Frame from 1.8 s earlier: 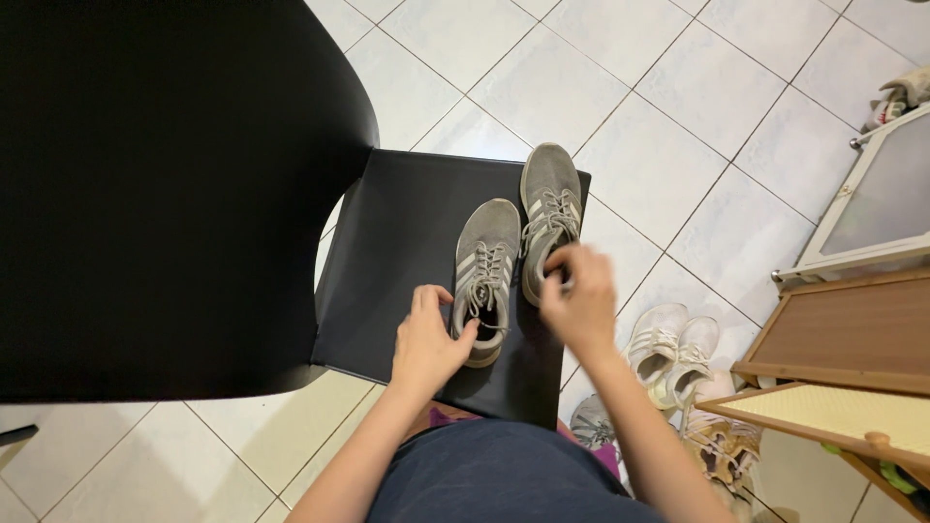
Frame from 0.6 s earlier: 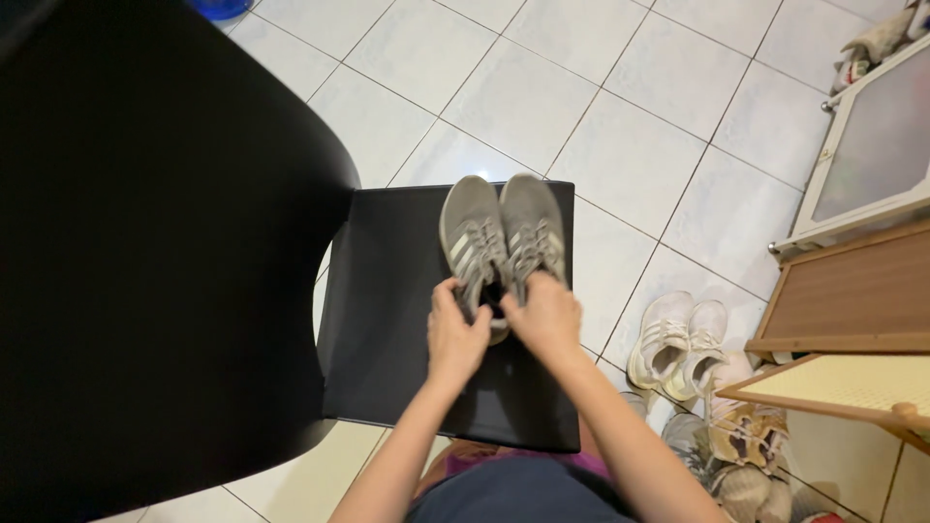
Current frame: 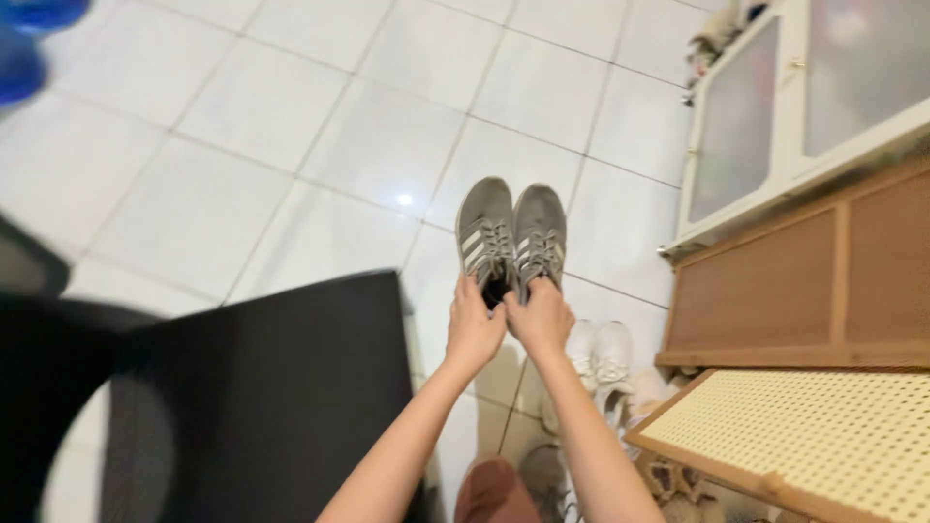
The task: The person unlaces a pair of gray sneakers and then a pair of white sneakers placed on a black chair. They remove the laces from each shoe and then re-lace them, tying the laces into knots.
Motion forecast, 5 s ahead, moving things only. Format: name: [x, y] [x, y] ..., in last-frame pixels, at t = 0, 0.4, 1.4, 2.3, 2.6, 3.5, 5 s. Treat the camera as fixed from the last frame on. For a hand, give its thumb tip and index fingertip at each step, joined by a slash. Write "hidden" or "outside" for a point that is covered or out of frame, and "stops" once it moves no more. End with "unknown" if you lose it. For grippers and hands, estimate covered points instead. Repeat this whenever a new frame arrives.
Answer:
gray striped sneaker: [487, 244] [474, 260] [670, 223] stops
gray striped sneaker: [539, 250] [518, 264] [694, 240] stops
white knit sneaker: [577, 363] [577, 363] [577, 363] [507, 272] [498, 302] [492, 318] [453, 301]
white knit sneaker: [612, 370] [612, 370] [612, 370] [548, 256] [542, 283] [566, 310] [511, 310]
left hand: [500, 306]/[473, 272] [484, 314]/[457, 288] [521, 349]/[512, 313] [507, 327]/[493, 301] [509, 351]/[479, 333] [465, 396]/[439, 348] [433, 318]/[439, 283]
right hand: [509, 295]/[526, 290] [495, 297]/[508, 290] [517, 313]/[513, 290] [535, 309]/[541, 287] [522, 333]/[554, 309] [498, 382]/[533, 363] [524, 339]/[516, 332]

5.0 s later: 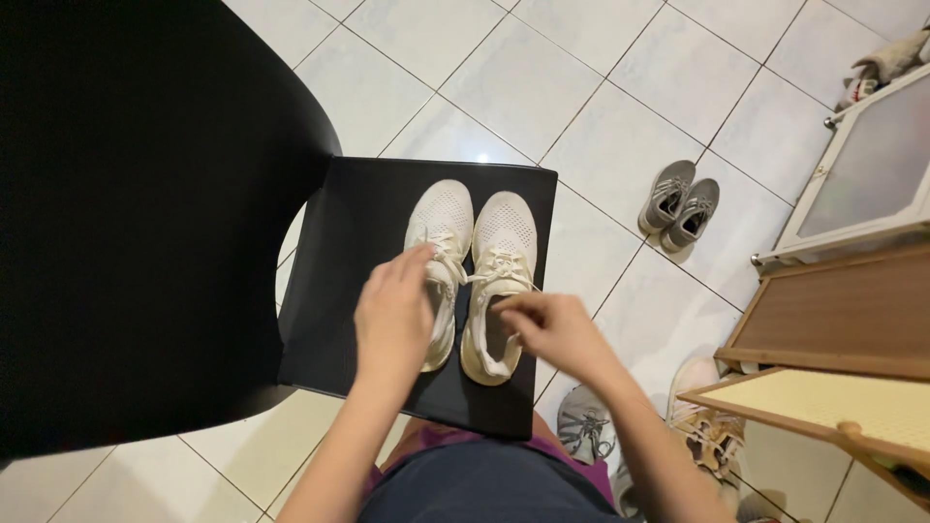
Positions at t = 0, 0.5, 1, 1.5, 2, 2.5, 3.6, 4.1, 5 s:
left hand: [417, 287]/[425, 251] [488, 266]/[491, 260] [525, 283]/[508, 262] [526, 292]/[504, 268] [520, 281]/[507, 278] [507, 259]/[497, 271] [498, 261]/[499, 272] [464, 211]/[476, 230] [499, 271]/[499, 268]
right hand: [510, 314]/[502, 307] [521, 258]/[520, 255] [540, 242]/[528, 251] [537, 271]/[533, 266] [575, 252]/[566, 240] [520, 284]/[518, 263] [590, 238]/[588, 235] [511, 266]/[514, 263] [545, 271]/[540, 264]

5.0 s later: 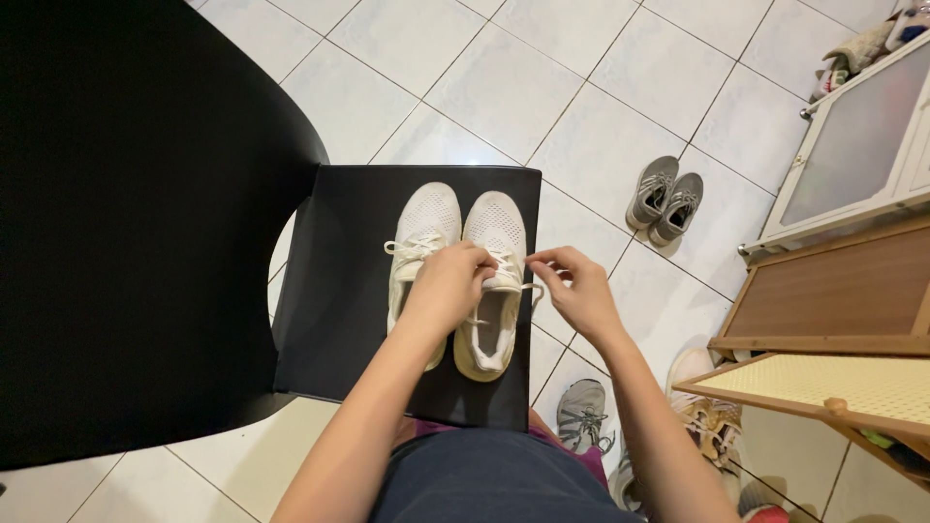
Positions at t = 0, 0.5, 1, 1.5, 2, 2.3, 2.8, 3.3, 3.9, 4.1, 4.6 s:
left hand: [490, 271]/[491, 267] [485, 261]/[480, 262] [503, 293]/[492, 270] [490, 293]/[484, 281] [500, 294]/[492, 292] [503, 307]/[493, 291] [498, 297]/[492, 291] [477, 286]/[477, 286] [515, 290]/[502, 285] [491, 271]/[486, 275] [457, 266]/[461, 259]
right hand: [536, 270]/[532, 263] [505, 272]/[506, 266] [514, 281]/[511, 284] [518, 305]/[517, 302] [517, 306]/[516, 321] [510, 301]/[514, 306] [508, 302]/[518, 294] [527, 302]/[531, 302] stops

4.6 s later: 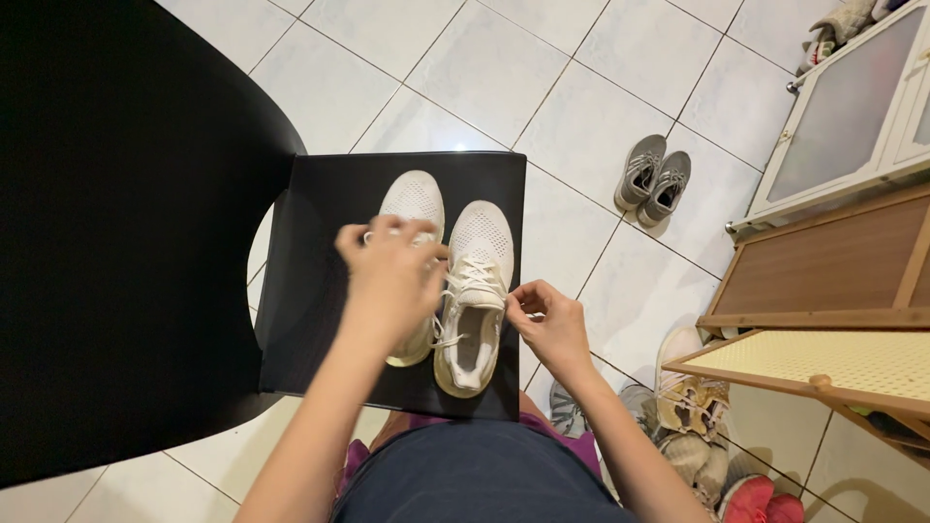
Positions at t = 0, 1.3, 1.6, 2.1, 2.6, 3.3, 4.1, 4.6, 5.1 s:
left hand: [439, 271]/[444, 263] [458, 294]/[446, 280] [460, 297]/[453, 289] [458, 308]/[461, 282] [468, 314]/[460, 283] [464, 317]/[456, 286] [471, 311]/[455, 281] [468, 314]/[453, 279] [472, 314]/[454, 288]
right hand: [510, 300]/[513, 301] [498, 291]/[496, 284] [487, 284]/[485, 278] [487, 283]/[491, 284] [503, 291]/[510, 288] [469, 290]/[476, 275] [483, 278]/[483, 266] [519, 251]/[510, 254] [507, 268]/[508, 267]

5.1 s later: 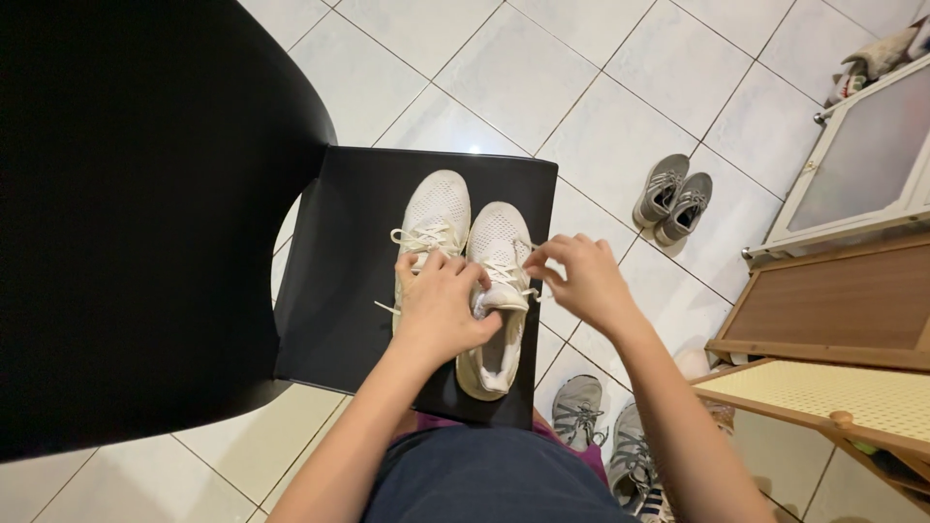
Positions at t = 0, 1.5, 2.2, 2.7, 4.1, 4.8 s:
left hand: [494, 317]/[479, 289] [511, 281]/[498, 277] [498, 307]/[497, 281] [495, 306]/[499, 289] [445, 290]/[437, 280] [498, 283]/[493, 279]
right hand: [532, 275]/[533, 273] [518, 286]/[520, 297] [512, 313]/[515, 291] [514, 313]/[520, 295] [527, 296]/[527, 301] [532, 293]/[529, 297]

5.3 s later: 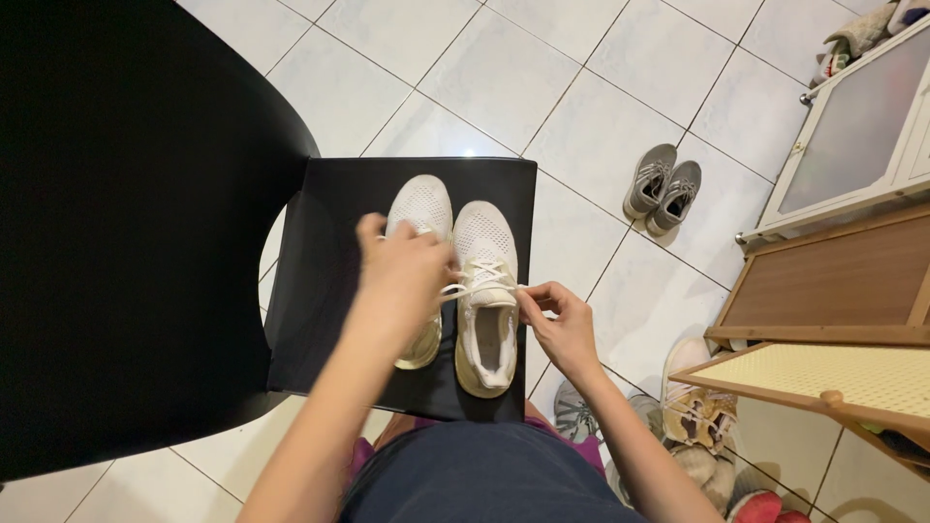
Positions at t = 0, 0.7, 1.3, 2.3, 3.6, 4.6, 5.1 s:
left hand: [453, 274]/[447, 270] [500, 290]/[496, 285] [474, 284]/[467, 275] [496, 331]/[485, 272] [489, 324]/[484, 293] [492, 307]/[476, 298] [490, 307]/[474, 303]
right hand: [521, 293]/[521, 296] [524, 293]/[524, 297] [510, 281]/[504, 269] [499, 289]/[504, 283] [534, 255]/[536, 259] [516, 256]/[513, 257] [537, 250]/[524, 249]

